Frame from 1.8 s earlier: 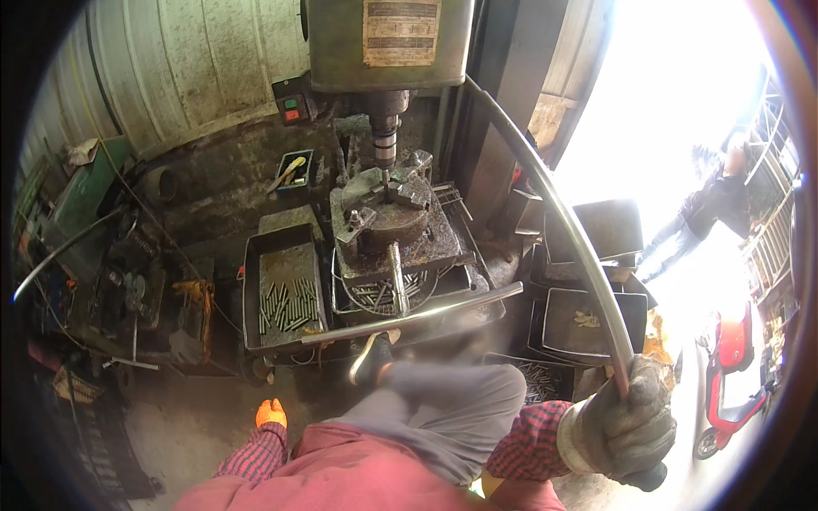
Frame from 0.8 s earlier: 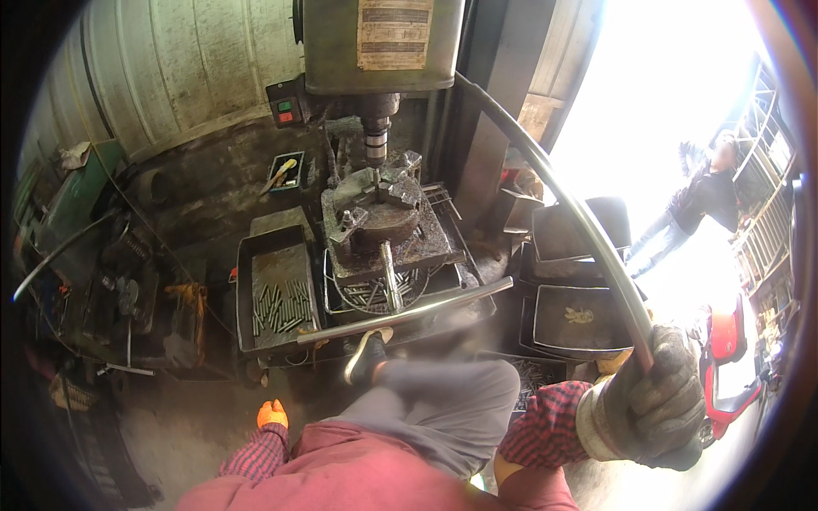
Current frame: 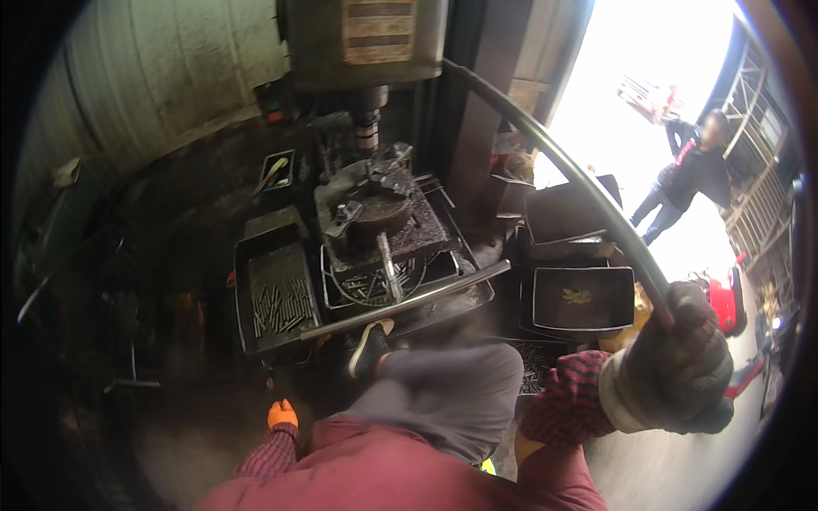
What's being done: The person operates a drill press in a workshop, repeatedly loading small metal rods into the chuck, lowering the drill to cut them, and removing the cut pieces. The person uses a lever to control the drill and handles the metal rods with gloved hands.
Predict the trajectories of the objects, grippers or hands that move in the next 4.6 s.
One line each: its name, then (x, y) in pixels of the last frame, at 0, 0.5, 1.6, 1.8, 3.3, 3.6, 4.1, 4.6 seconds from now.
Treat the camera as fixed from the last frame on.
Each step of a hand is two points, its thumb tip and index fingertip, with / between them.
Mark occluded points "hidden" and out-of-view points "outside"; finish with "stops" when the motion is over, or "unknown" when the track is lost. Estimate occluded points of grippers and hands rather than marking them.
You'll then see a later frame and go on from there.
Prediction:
long steel drill feed lever: (585, 183) (588, 166) (634, 156) stops
steel T-handle chuck key: (403, 305) (403, 305) (403, 305) (407, 303) (394, 301) (410, 305) (447, 295) (425, 305)
small metal rod: (369, 181) (369, 181) (369, 181) (369, 181) (371, 174) (362, 172) (307, 166) hidden
left hand: (285, 400)/(283, 407) (284, 400)/(279, 404) (353, 338)/(342, 298) (353, 334)/(355, 309) (377, 178)/(366, 179) (368, 176)/(360, 178) (299, 159)/(305, 152) (284, 185)/(287, 182)
right hand: (704, 293)/(686, 321) (715, 271)/(697, 321) (652, 238)/(637, 219) (534, 236)/(519, 230) (392, 318)/(411, 286) (345, 335)/(332, 293) (438, 326)/(462, 271) (444, 327)/(465, 294)

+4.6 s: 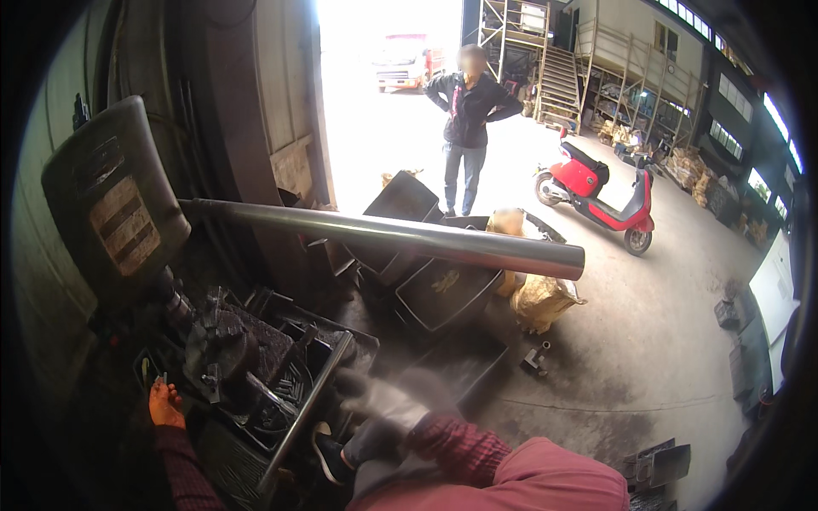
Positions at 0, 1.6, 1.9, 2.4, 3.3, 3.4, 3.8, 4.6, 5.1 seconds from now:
small oil brush: (146, 377) (146, 377) (146, 377) (146, 377) (149, 380) (148, 376) (149, 377) (190, 343) (141, 370)
small metal rod: (165, 379) (204, 330) (204, 329) (204, 331) stops
left hand: (161, 380)/(162, 375) (215, 326)/(213, 326) (216, 328)/(211, 327) (216, 336)/(198, 322) (157, 392)/(141, 389) (151, 388)/(141, 385) (146, 386)/(143, 385) (180, 369)/(181, 360) (142, 384)/(140, 382)
right hand: (344, 406)/(340, 370) (313, 455)/(283, 414) (295, 438)/(289, 408) (300, 374)/(299, 352) (318, 353)/(335, 353) (318, 352)/(336, 353) (312, 351)/(335, 354) (319, 354)/(330, 346) (319, 353)/(335, 351)

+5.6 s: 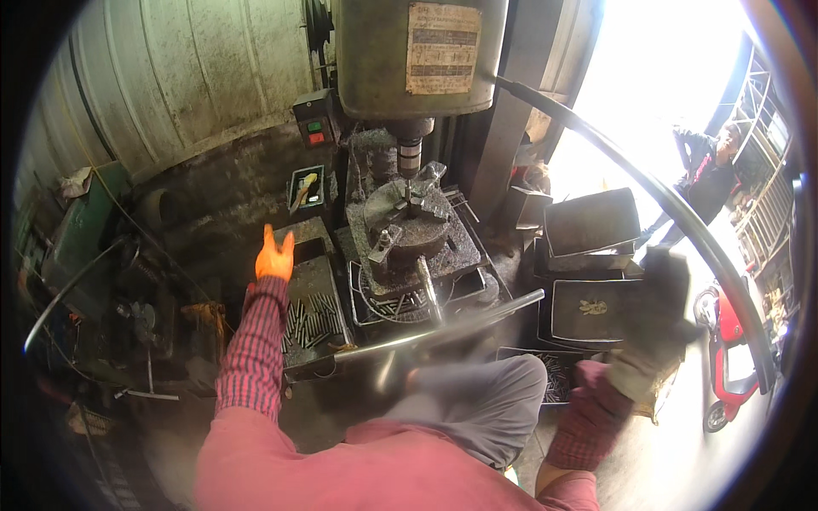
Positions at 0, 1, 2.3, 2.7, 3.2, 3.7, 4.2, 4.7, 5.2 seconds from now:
long steel drill feed lever: (668, 199) (618, 207) (591, 215) (589, 220) (585, 224) (606, 232) (614, 235) (618, 231) (635, 231)
left hand: (291, 237)/(267, 228) (306, 373)/(301, 366) (310, 376)/(306, 372) (307, 377)/(302, 373) (304, 379)/(300, 375) (307, 378)/(303, 374) (306, 377)/(300, 371) (309, 374)/(303, 369) (308, 374)/(307, 369)
right hand: (620, 273)/(641, 260) (725, 363)/(712, 379) (686, 457)/(664, 449) (685, 440)/(658, 441) (683, 428)/(652, 432) (691, 363)/(669, 384) (704, 360)/(686, 379) (714, 351)/(691, 376) (728, 381)/(706, 405)

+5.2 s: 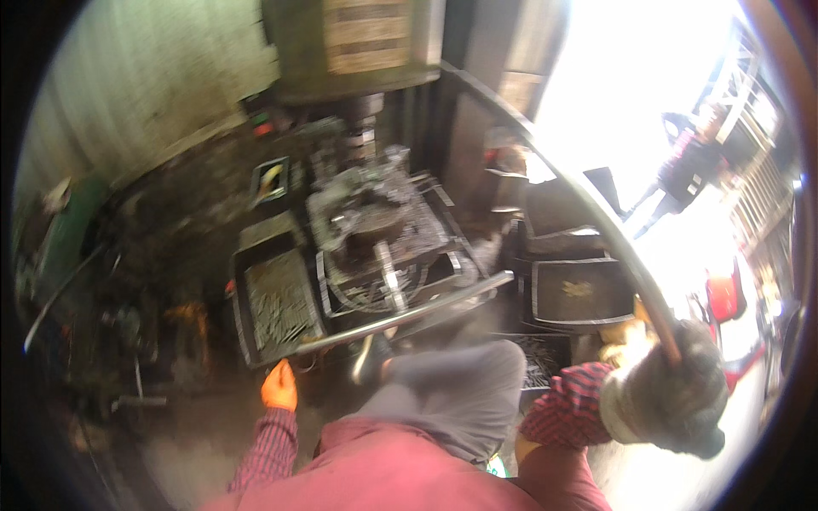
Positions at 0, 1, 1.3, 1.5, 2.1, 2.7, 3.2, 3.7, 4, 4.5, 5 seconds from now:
long steel drill feed lever: (585, 192) (707, 200) (692, 180) (627, 165) (618, 146) stops
left hand: (284, 368)/(284, 364) (289, 361)/(289, 360) (285, 364)/(286, 361) (284, 364)/(285, 361) (263, 330)/(265, 319) (351, 345)/(358, 330) (292, 256)/(277, 233) (274, 123)/(256, 111) (271, 124)/(255, 109) (246, 147)/(233, 130) (252, 364)/(248, 358)

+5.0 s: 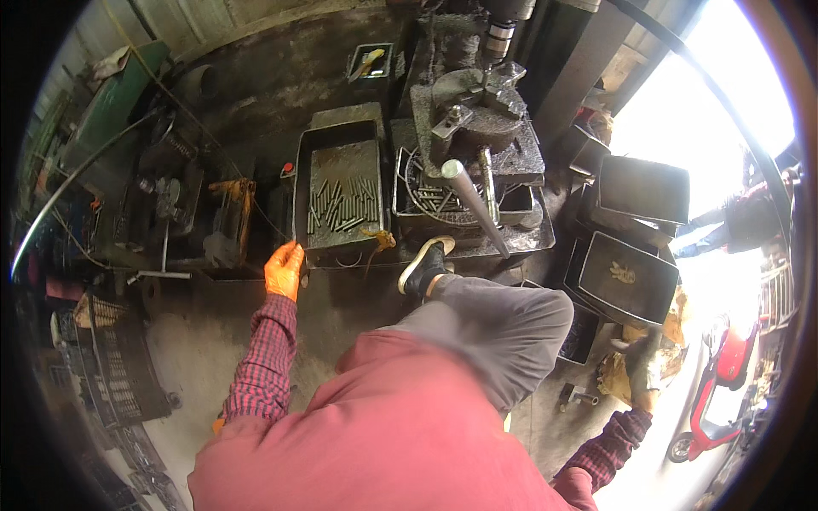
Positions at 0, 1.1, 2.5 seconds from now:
left hand: (299, 247)/(295, 241) (310, 322)/(304, 313) (350, 285)/(348, 274)
right hand: (658, 348)/(640, 325) (369, 217)/(362, 203) (529, 433)/(533, 433)

